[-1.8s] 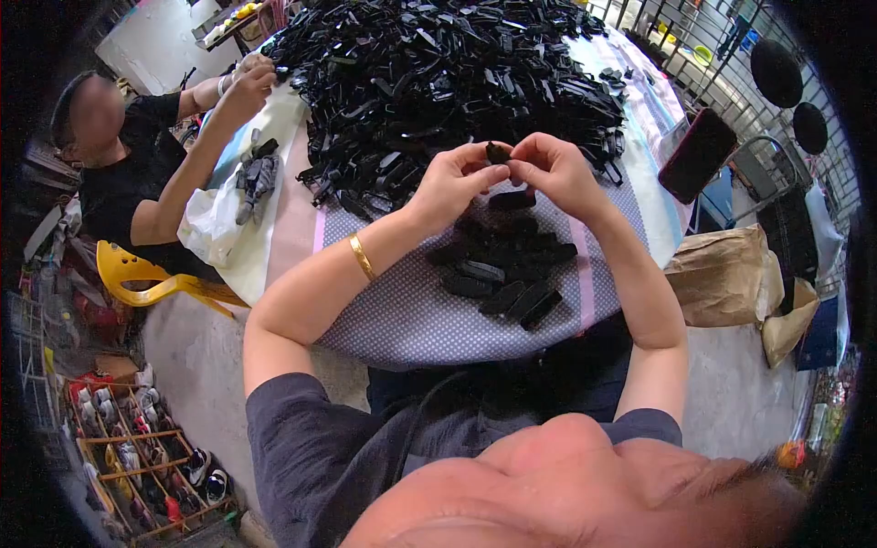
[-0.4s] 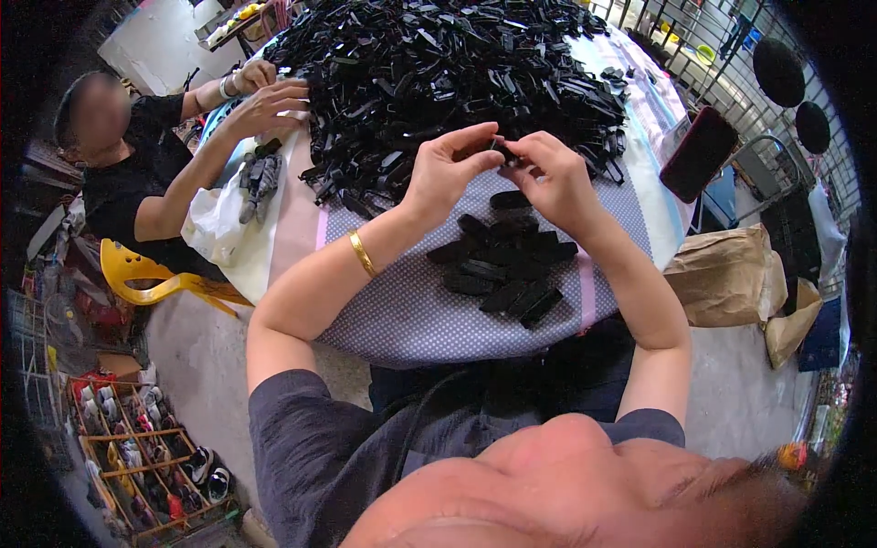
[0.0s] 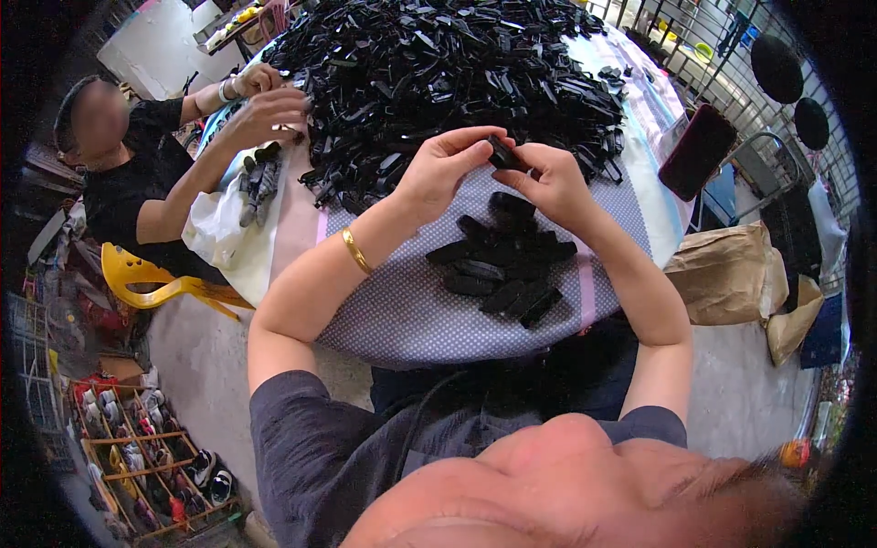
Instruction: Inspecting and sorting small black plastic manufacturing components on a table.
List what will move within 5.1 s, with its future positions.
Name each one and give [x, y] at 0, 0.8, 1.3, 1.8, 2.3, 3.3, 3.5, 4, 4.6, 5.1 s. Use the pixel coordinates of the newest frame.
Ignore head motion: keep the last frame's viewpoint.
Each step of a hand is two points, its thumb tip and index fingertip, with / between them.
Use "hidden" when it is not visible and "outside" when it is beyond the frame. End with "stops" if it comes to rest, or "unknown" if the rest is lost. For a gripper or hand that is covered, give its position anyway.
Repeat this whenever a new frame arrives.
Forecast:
black plastic part: [504, 153] [523, 225] [525, 235] stops
black plastic part: hidden hidden [517, 171] [508, 188] [489, 180] [499, 138] [501, 142] [501, 142] [503, 158] [511, 212]
left hand: [486, 146]/[499, 131] [524, 233]/[538, 214] [507, 183]/[506, 166] [517, 206]/[525, 182] [492, 166]/[491, 158] [488, 147]/[497, 127] [489, 152]/[494, 129] [496, 146]/[501, 122] [494, 147]/[505, 136] [528, 181]/[529, 167]
right hand: [496, 178]/[507, 166] [546, 165]/[563, 151] [526, 170]/[525, 159] [547, 164]/[543, 154] [523, 150]/[515, 135] [515, 163]/[506, 135] [514, 164]/[507, 138] [506, 167]/[510, 141] [501, 175]/[506, 160] [570, 172]/[582, 155]

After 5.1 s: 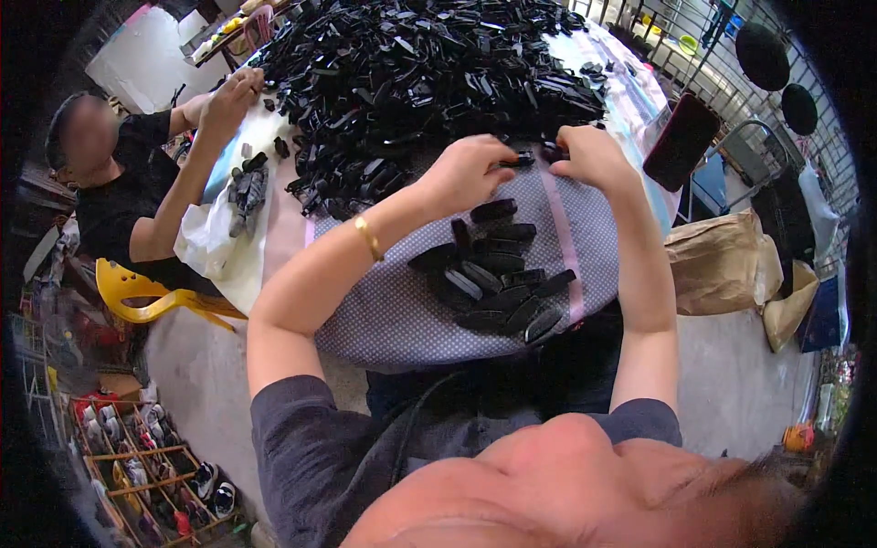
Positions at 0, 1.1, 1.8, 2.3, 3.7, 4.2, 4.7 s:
black plastic part: [517, 160] [461, 153] [470, 153] [472, 140] hidden hidden hidden
black plastic part: hidden hidden hidden hidden hidden [474, 176] [476, 144]
left hand: [510, 179]/[511, 165] [472, 167]/[462, 126] [480, 169]/[479, 140] [475, 151]/[478, 128] [492, 201]/[505, 187] [476, 190]/[480, 167] [469, 155]/[477, 134]
right hand: [553, 169]/[564, 151] [502, 160]/[507, 153] [496, 162]/[491, 140] [482, 169]/[488, 137] [549, 146]/[541, 132] [504, 155]/[498, 129] [503, 144]/[494, 142]

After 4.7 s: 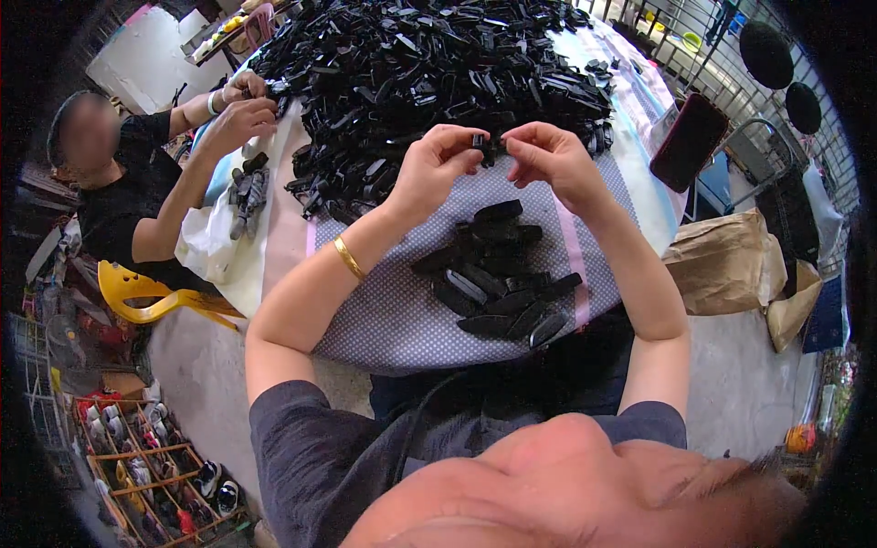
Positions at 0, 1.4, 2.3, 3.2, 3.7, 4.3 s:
black plastic part: [482, 145] [487, 150] [474, 149] [532, 223] stops
black plastic part: hidden hidden hidden [474, 181] [455, 148] [465, 151]
left hand: [475, 155]/[483, 134] [490, 165]/[498, 137] [488, 159]/[491, 138] [477, 198]/[481, 176] [457, 161]/[460, 137] [455, 152]/[462, 132]
right hand: [509, 144]/[501, 142] [529, 143]/[520, 121] [488, 133]/[492, 118] [518, 125]/[520, 115] [473, 162]/[465, 139] [464, 165]/[468, 147]

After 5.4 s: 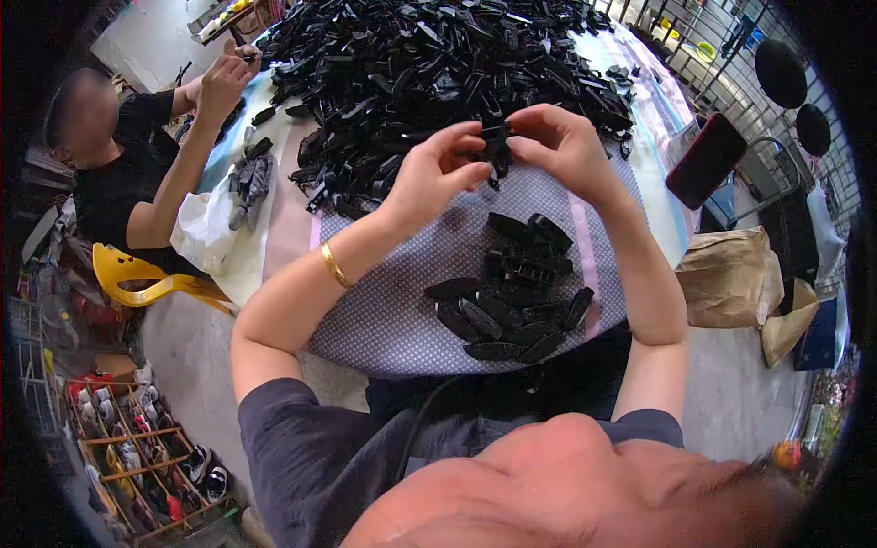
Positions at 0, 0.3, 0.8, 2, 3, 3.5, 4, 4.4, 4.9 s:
black plastic part: [493, 140] [483, 138] [458, 160] [481, 147] [510, 221] stops
black plastic part: hidden hidden hidden hidden hidden [483, 142] [479, 148] [481, 148] [470, 158]
left hand: [484, 166]/[489, 144] [466, 156]/[464, 139] [472, 166]/[474, 147] [466, 149]/[476, 126] [513, 231]/[521, 205] [468, 141]/[485, 141] [462, 145]/[476, 134] [464, 144]/[477, 134] [459, 140]/[460, 125]
right hand: [510, 156]/[504, 137] [489, 159]/[485, 143] [517, 142]/[506, 111] [479, 169]/[484, 138] [540, 134]/[531, 113] [516, 154]/[505, 138] [502, 153]/[503, 132] [501, 146]/[491, 130] [485, 170]/[474, 145]

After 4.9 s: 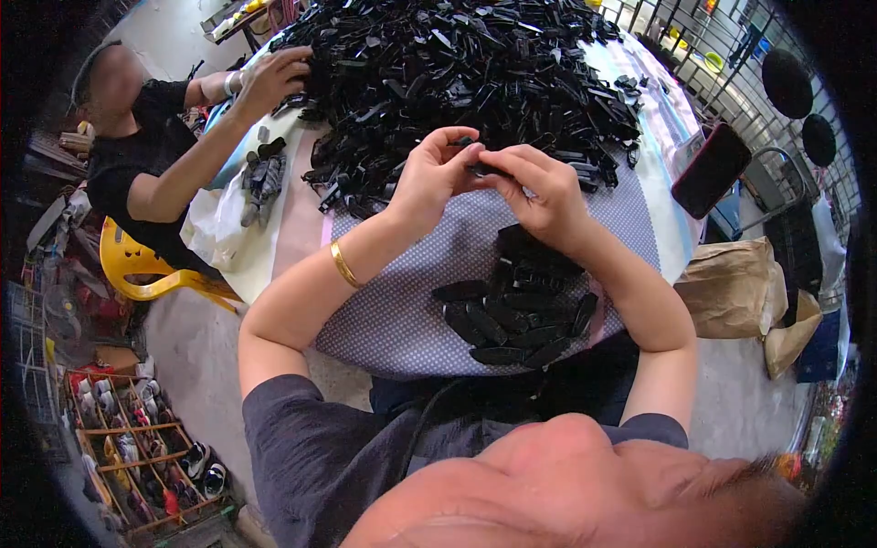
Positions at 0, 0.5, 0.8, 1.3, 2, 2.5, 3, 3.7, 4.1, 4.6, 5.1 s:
black plastic part: [481, 164] [492, 148] [487, 151] [494, 151] [507, 190] [503, 239] stops
black plastic part: hidden hidden hidden hidden hidden [509, 178] [478, 151] [487, 153] [484, 150] [478, 149] [479, 159]
left hand: [471, 146]/[472, 131] [479, 157]/[484, 135] [477, 160]/[484, 134] [473, 145]/[483, 125] [505, 208]/[519, 182] [506, 196]/[510, 177] [473, 150]/[478, 139] [481, 168]/[490, 146] [476, 159]/[481, 133] [453, 129]/[469, 118] [462, 139]/[482, 141]
right hand: [495, 176]/[486, 152] [506, 152]/[500, 138] [504, 155]/[495, 148] [494, 164]/[496, 152] [547, 152]/[534, 139] [525, 159]/[522, 138] [511, 157]/[501, 139] [511, 151]/[502, 136] [500, 154]/[492, 145] [500, 148]/[489, 161] [492, 158]/[485, 180]

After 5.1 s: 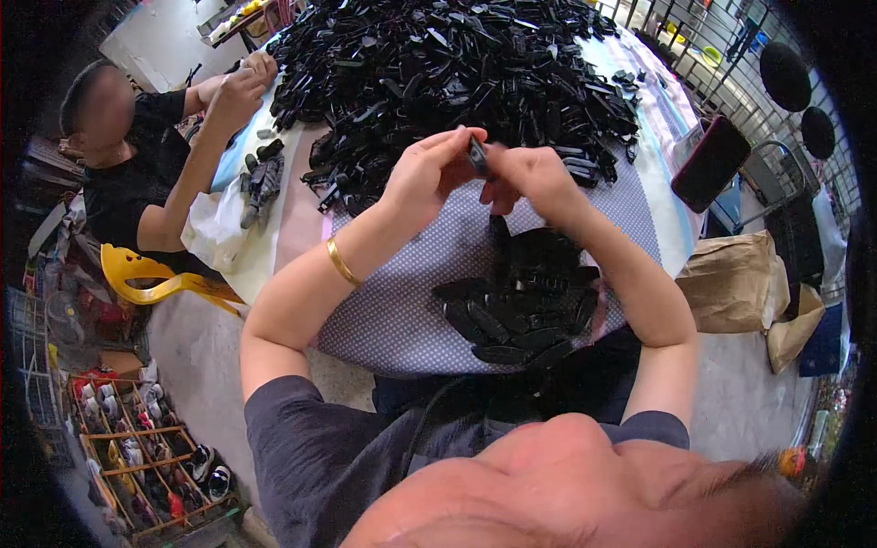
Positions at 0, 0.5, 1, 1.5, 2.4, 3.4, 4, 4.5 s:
black plastic part: [478, 156] [497, 182] [503, 232] stops
black plastic part: hidden hidden hidden [478, 157] [484, 145] [491, 161] [522, 214] [522, 214]
left hand: [461, 136]/[481, 138] [482, 152]/[494, 168] [513, 203]/[516, 190] [480, 165]/[487, 143] [476, 156]/[479, 130] [483, 155]/[495, 139] [466, 162]/[471, 144] [443, 165]/[447, 146]
right hand: [491, 155]/[485, 177] [546, 151]/[552, 147] [537, 170]/[536, 150] [519, 137]/[515, 123] [499, 165]/[494, 132] [499, 178]/[499, 157] [523, 157]/[524, 149] [514, 172]/[502, 161]

